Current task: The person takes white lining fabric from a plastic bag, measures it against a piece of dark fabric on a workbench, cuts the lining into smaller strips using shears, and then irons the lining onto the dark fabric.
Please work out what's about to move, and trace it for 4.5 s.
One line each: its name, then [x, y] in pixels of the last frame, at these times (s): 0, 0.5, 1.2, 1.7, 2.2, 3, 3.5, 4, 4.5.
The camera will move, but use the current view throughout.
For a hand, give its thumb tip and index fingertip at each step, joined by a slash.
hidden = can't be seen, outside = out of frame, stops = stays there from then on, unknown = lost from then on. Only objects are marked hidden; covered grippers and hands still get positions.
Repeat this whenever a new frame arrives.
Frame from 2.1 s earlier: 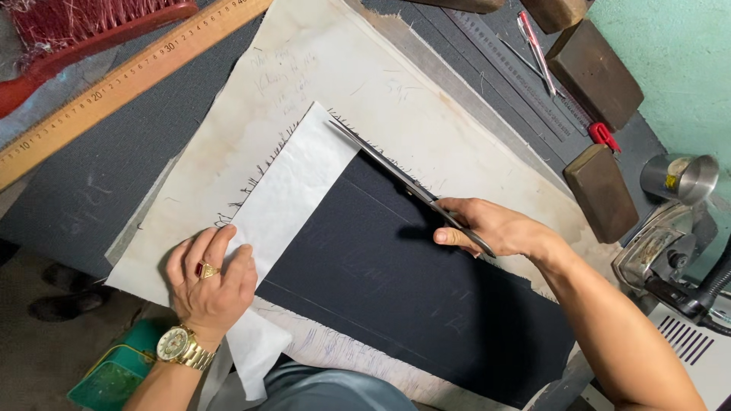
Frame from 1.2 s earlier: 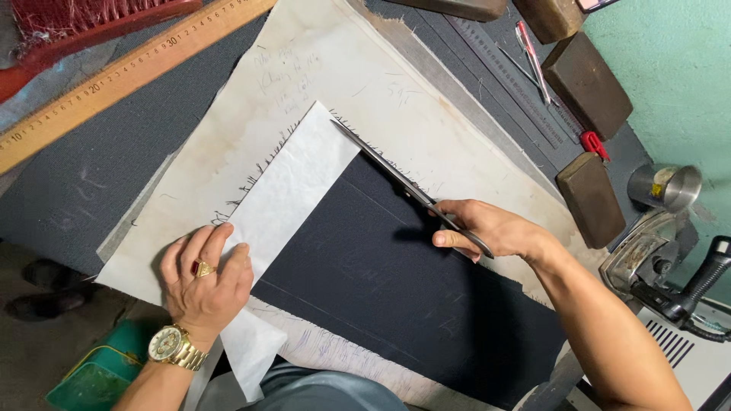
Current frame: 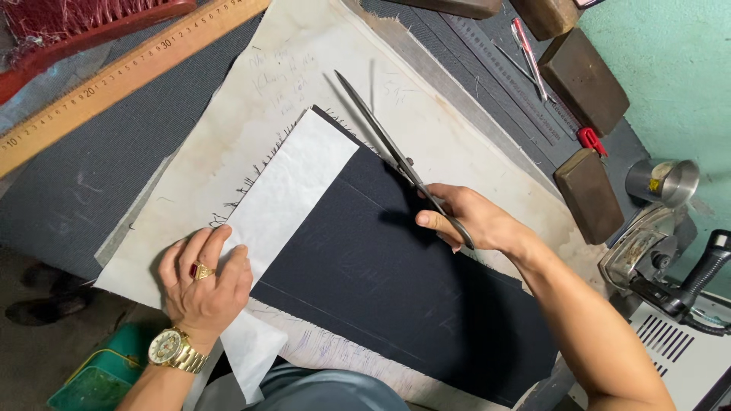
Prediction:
large metal tailor's shears: [403, 163] [465, 137] [480, 129] stops
long white lining strip: [271, 217] [268, 213] [276, 199] [249, 234] [262, 217] [262, 217] [266, 215] [267, 214] [244, 230]
thin white lining scrap: hidden [385, 82] [126, 132] hidden hidden hidden hidden hidden hidden
left hand: [235, 248]/[244, 249] [235, 249]/[242, 249] [238, 263]/[238, 257] [233, 256]/[233, 248] [233, 250]/[242, 242] [232, 251]/[244, 240] [232, 251]/[243, 243] [231, 257]/[238, 245] [217, 264]/[191, 247]
right hand: [416, 222]/[418, 216] [447, 189]/[472, 188] [123, 209]/[107, 196] [255, 203]/[236, 166] [317, 153]/[306, 127] [354, 146]/[374, 130] [344, 143]/[356, 129] [345, 140]/[360, 130] [338, 136]/[360, 120]

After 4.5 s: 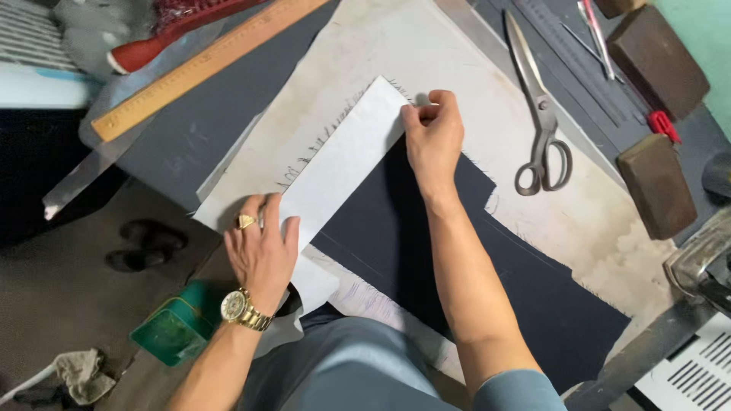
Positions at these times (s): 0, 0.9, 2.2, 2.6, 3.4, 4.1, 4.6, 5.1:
large metal tailor's shears: [544, 111] [544, 111] [544, 111] [544, 111] [552, 99] [472, 230] [373, 270] [352, 256]
rectangular metal weight: [656, 186] [656, 186] [609, 161] [398, 106] [418, 119] stops
long white lining strip: [320, 188] [328, 186] [329, 193] [312, 203] [299, 216] [291, 227] [291, 226] [290, 234]
left hand: [295, 216]/[278, 197] [294, 223]/[284, 208] [293, 225]/[283, 212] [287, 224]/[279, 214] [280, 242]/[279, 236] [284, 249]/[275, 239] [285, 249]/[273, 232] [286, 248]/[270, 231]
right hand: [408, 112]/[429, 98] [416, 111]/[435, 97] [577, 170]/[608, 153] [391, 132]/[407, 91] [544, 171]/[550, 155] [473, 284]/[482, 304] [396, 312]/[407, 310] [364, 306]/[376, 276]

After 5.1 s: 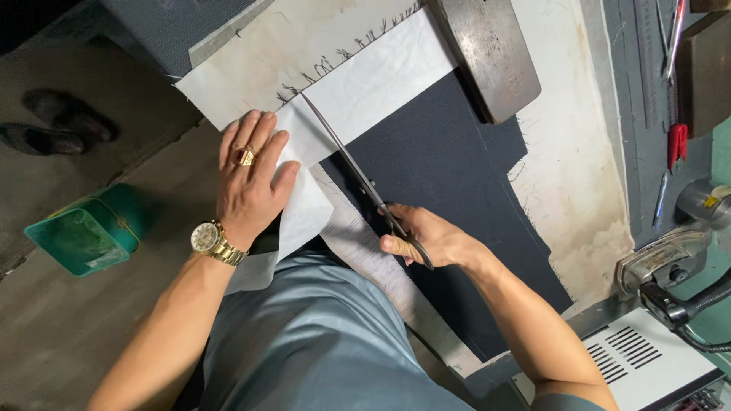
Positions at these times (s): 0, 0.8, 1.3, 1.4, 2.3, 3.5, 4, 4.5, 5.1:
large metal tailor's shears: [369, 188] [365, 212] [483, 186] [511, 199] [527, 258] stops
rectangular metal weight: [491, 55] [491, 55] [491, 55] [491, 55] [491, 55] [360, 45] [374, 38] stops
long white lining strip: [308, 143] [298, 203] [303, 205] [299, 205] [373, 218] [373, 286] [320, 257] [300, 200] [402, 76]
left hand: [298, 159]/[285, 132] [286, 164]/[253, 126] [291, 162]/[268, 157] [287, 166]/[265, 165] [425, 250]/[421, 235] [359, 126]/[399, 122] [255, 172]/[267, 181] [308, 128]/[311, 135] outside
right hand: [374, 244]/[379, 217] [378, 255]/[389, 235] [445, 228]/[449, 220] [465, 232]/[466, 235] [429, 261]/[467, 240] [475, 365]/[494, 370] [345, 370]/[365, 358] [339, 228]/[354, 207] [491, 232]/[519, 209]

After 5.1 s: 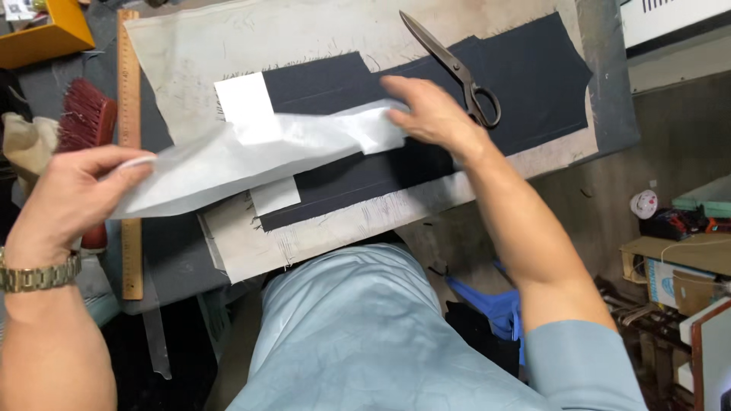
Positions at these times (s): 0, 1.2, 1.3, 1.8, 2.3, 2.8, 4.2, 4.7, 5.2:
long white lining strip: [246, 160] [318, 139] [323, 134] [307, 152] [336, 143] [356, 130] [360, 112] [380, 113] [386, 114]
left hand: [146, 171]/[154, 162] [261, 178]/[264, 195] [264, 162]/[265, 183] [232, 161]/[217, 185] [238, 161]/[235, 183] [264, 154]/[261, 165] [447, 97]/[434, 108] [395, 78]/[394, 76] [400, 86]/[392, 99]
right hand: [388, 114]/[383, 82] [389, 121]/[391, 80] [328, 179]/[309, 153] [422, 101]/[422, 91] [442, 114]/[423, 104] [450, 132]/[443, 114] [465, 93]/[460, 55] [430, 125]/[433, 79] [448, 122]/[448, 77]

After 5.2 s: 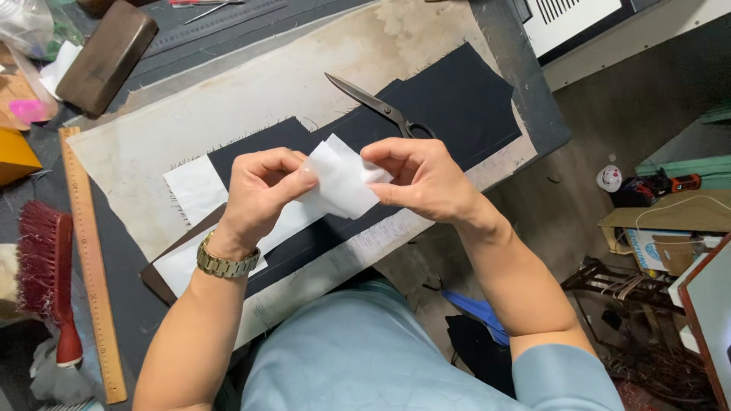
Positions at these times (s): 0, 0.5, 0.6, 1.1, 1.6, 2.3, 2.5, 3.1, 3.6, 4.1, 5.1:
long white lining strip: [308, 200] [340, 197] [339, 197] [332, 180] [214, 200] [155, 126] [158, 133] [170, 116] [185, 114] [188, 116] [175, 113]
left hand: [315, 175]/[311, 185] [340, 173]/[331, 182] [339, 171]/[330, 180] [307, 210]/[308, 190] [107, 245]/[103, 256] [208, 121]/[216, 106] [210, 128]/[215, 129] [230, 123]/[238, 116] [278, 114]/[282, 98] [265, 118]/[265, 111] [184, 136]/[193, 129]
right hand: [365, 195]/[356, 156] [382, 160]/[361, 136] [382, 159]/[361, 137] [391, 122]/[386, 84] [346, 113]/[350, 102] [285, 70]/[278, 58] [333, 67]/[330, 50] [282, 82]/[282, 75] unknown

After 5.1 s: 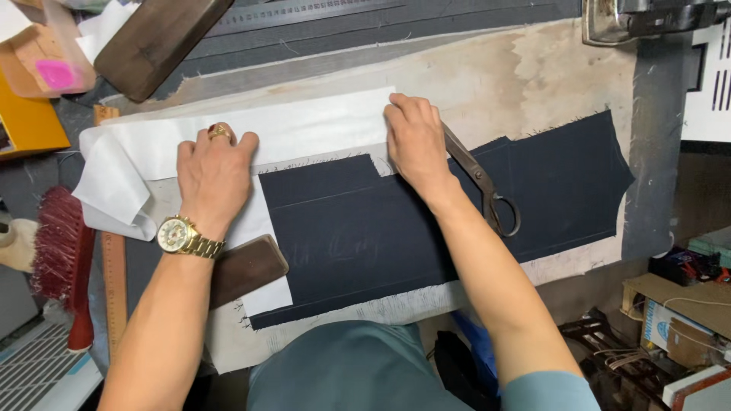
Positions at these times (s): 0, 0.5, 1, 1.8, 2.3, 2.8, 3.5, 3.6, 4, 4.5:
long white lining strip: [234, 126] [244, 134] [239, 133] [248, 198] [251, 204] [250, 204] [251, 202] [252, 203] [252, 201] [246, 200]
left hand: [239, 152]/[250, 144] [220, 138]/[227, 130] [220, 135]/[193, 106] [211, 197]/[168, 208] [215, 207]/[180, 219] [219, 203]/[187, 218] [218, 199]/[190, 213] [219, 199]/[196, 209] [220, 200]/[196, 211] [221, 200]/[212, 191]
right hand: [391, 121]/[384, 110] [419, 108]/[416, 104] [382, 105]/[405, 92] [398, 174]/[408, 160] [393, 186]/[402, 178] [399, 183]/[409, 175] [400, 181]/[410, 173] [400, 181]/[410, 172] [400, 181]/[411, 172] [404, 182]/[420, 167]

